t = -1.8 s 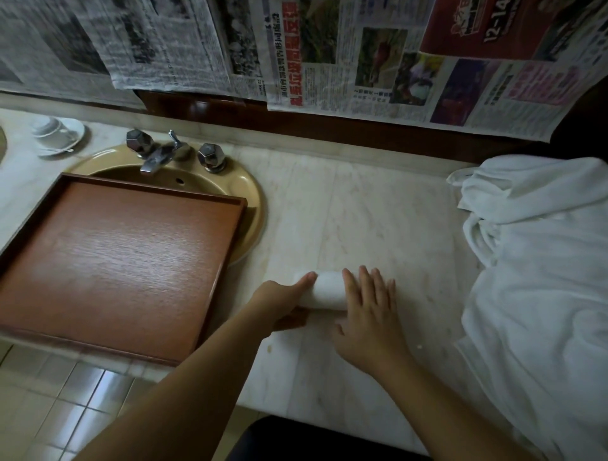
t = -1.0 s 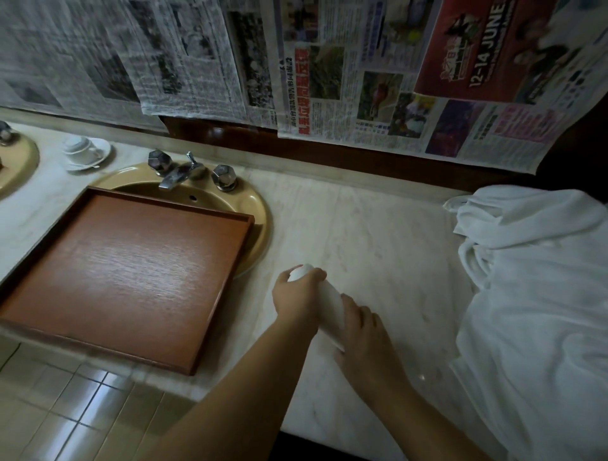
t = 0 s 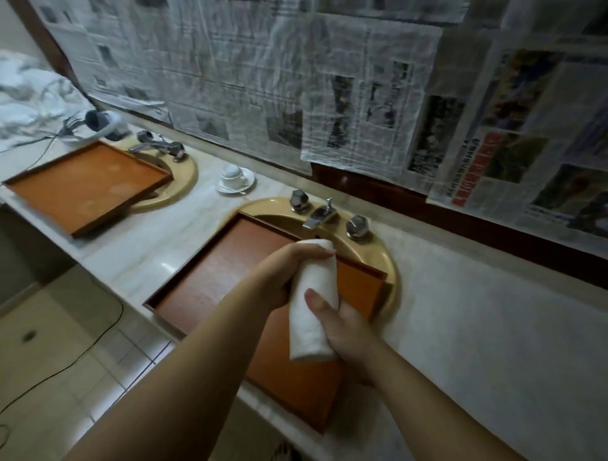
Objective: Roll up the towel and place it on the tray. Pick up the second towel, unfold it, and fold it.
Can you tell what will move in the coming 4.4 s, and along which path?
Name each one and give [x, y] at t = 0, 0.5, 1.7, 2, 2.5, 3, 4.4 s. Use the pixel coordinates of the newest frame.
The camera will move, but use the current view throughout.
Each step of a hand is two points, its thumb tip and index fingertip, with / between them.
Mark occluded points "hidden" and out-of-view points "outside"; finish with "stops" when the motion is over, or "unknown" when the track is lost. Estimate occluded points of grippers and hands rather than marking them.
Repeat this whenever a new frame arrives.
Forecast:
rolled white towel: [313, 299] [242, 252] [219, 235] stops
left hand: [335, 257]/[334, 265] [210, 280]/[208, 267] [220, 304]/[212, 280] [307, 313]/[305, 288] outside outside unknown
right hand: [304, 291]/[304, 293] [236, 240]/[252, 256] [234, 232]/[251, 233] [353, 298]/[356, 291] outside outside unknown

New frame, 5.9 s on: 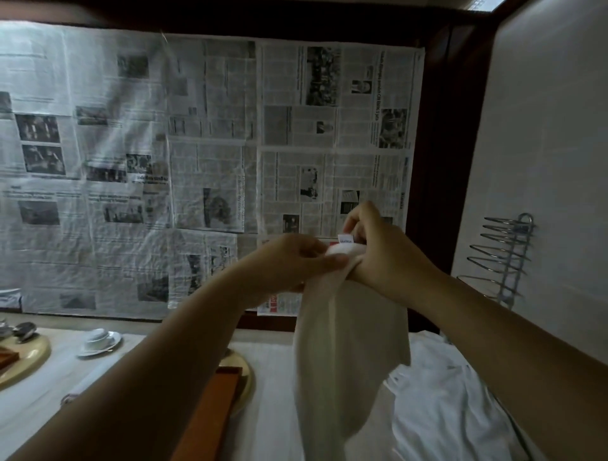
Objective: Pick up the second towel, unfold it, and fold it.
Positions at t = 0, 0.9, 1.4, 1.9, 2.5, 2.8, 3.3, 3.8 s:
white hand towel with small label: [344, 352] [320, 427] outside outside outside outside outside outside
left hand: [345, 259]/[339, 264] [301, 337]/[295, 327] [263, 361]/[253, 356] [263, 360]/[261, 358] [274, 389]/[272, 389] [273, 365]/[273, 366] [281, 340]/[271, 341] [383, 394]/[363, 408]
right hand: [325, 268]/[343, 230] [324, 319]/[325, 317] [389, 382]/[402, 384] [395, 380]/[400, 380] [370, 402]/[374, 396] [353, 370]/[357, 372] [348, 351]/[352, 357] [347, 348]/[352, 353]

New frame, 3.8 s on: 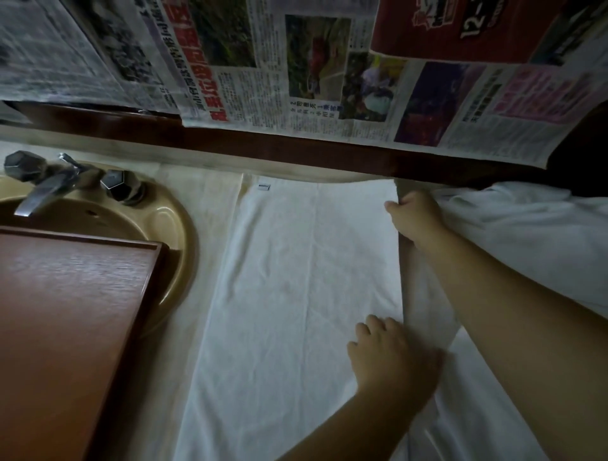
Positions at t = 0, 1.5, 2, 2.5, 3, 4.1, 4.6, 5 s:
white hand towel with small label: [304, 323] [260, 352] [243, 371] [245, 371] [253, 360] [257, 363] [250, 360] [243, 356]
left hand: [443, 341]/[391, 335] [196, 405]/[207, 412] outside outside outside [182, 456]/outside [160, 450]/outside [172, 422]/[167, 435]
right hand: [388, 203]/[396, 217] [257, 241]/[262, 211] [255, 246]/[260, 215] [256, 250]/[261, 219] [256, 245]/[260, 214] [249, 191]/[262, 192] [244, 180]/[255, 174] [241, 185]/[252, 173]

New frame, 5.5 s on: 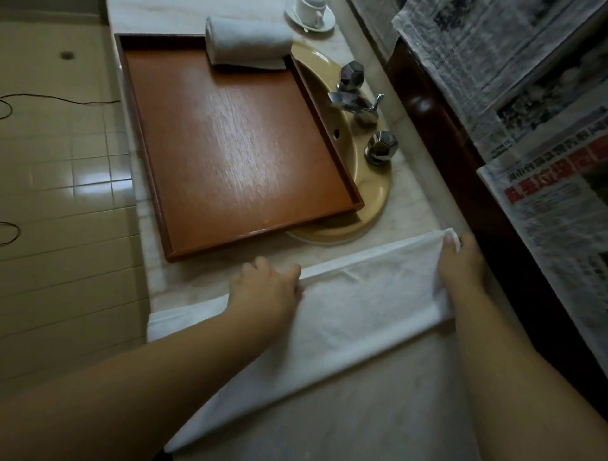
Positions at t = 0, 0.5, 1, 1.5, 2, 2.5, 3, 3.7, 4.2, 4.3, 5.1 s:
white hand towel with small label: [313, 328] [323, 334] [316, 331] [314, 334] [306, 332] [314, 334] [315, 332] [314, 327] [306, 326] [309, 325] [343, 322]
left hand: [300, 284]/[284, 280] [318, 285]/[304, 294] [308, 269]/[301, 281] [313, 303]/[307, 287] [305, 358]/[290, 295] [311, 389]/[291, 291] [312, 388]/[291, 295] [279, 398]/[270, 295] [271, 402]/[262, 295] [272, 402]/[262, 293] [278, 367]/[268, 283]
right hand: [449, 236]/[451, 243] [444, 252]/[445, 261] [448, 251]/[449, 258] [445, 252]/[451, 257] [436, 253]/[456, 247] [365, 312]/[376, 276] [407, 265]/[439, 254] [384, 267]/[422, 252] [318, 281]/[370, 258] [285, 302]/[338, 272] [351, 292]/[397, 280]

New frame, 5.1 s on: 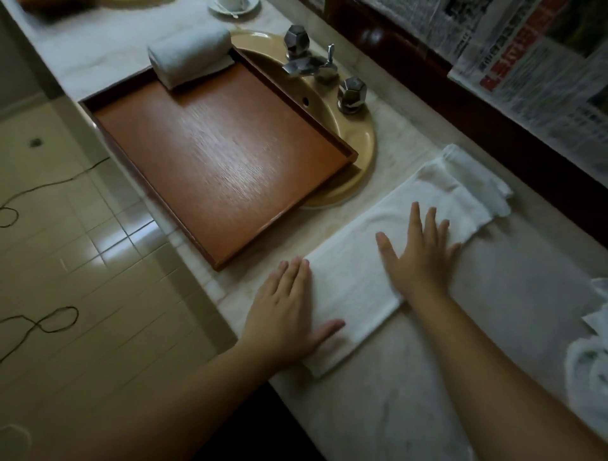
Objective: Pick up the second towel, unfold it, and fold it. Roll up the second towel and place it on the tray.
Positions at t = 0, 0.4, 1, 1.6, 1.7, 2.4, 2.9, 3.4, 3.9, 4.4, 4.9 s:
white hand towel with small label: [380, 261] [377, 268] [365, 271] [364, 275] [363, 276] [366, 274] [369, 269] [369, 267] [372, 264] [376, 263] [380, 259]
left hand: [340, 316]/[303, 255] [270, 309]/[266, 305] [241, 351]/[275, 313] [243, 332]/[253, 327] [250, 323]/[260, 317] [241, 335]/[262, 328] [267, 306]/[272, 301] [264, 325]/[282, 315] [285, 305]/[293, 303] [277, 303]/[294, 299] [298, 288]/[297, 284]
right hand: [377, 234]/[413, 208] [304, 378]/[315, 357] [282, 406]/[311, 374] [298, 402]/[300, 390] [305, 396]/[309, 388] [303, 405]/[307, 386] [324, 373]/[328, 368] [307, 377]/[316, 355] [329, 361]/[328, 352] [328, 374]/[336, 363] [354, 353]/[346, 343]

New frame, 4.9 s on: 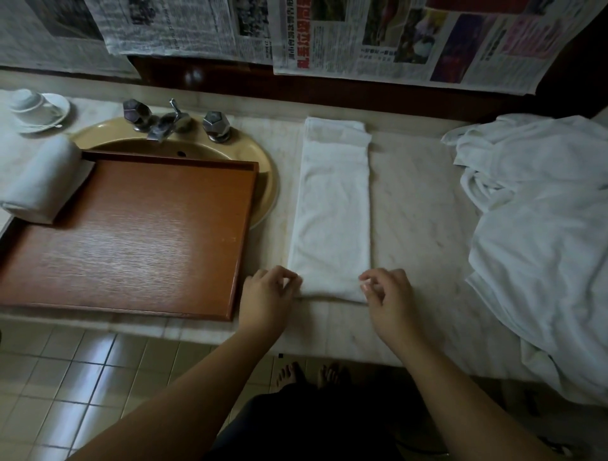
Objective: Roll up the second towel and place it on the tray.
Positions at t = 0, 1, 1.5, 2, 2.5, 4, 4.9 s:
left hand: [300, 278]/[296, 277] [292, 293]/[296, 282] [303, 316]/[310, 295] [315, 310]/[324, 295] [317, 288]/[311, 288] [304, 287]/[300, 271] [322, 286]/[325, 256]
right hand: [367, 286]/[358, 283] [364, 307]/[354, 295] [367, 316]/[352, 296] [367, 305]/[363, 296] [364, 290]/[363, 290] [368, 293]/[364, 275] [345, 284]/[354, 257]

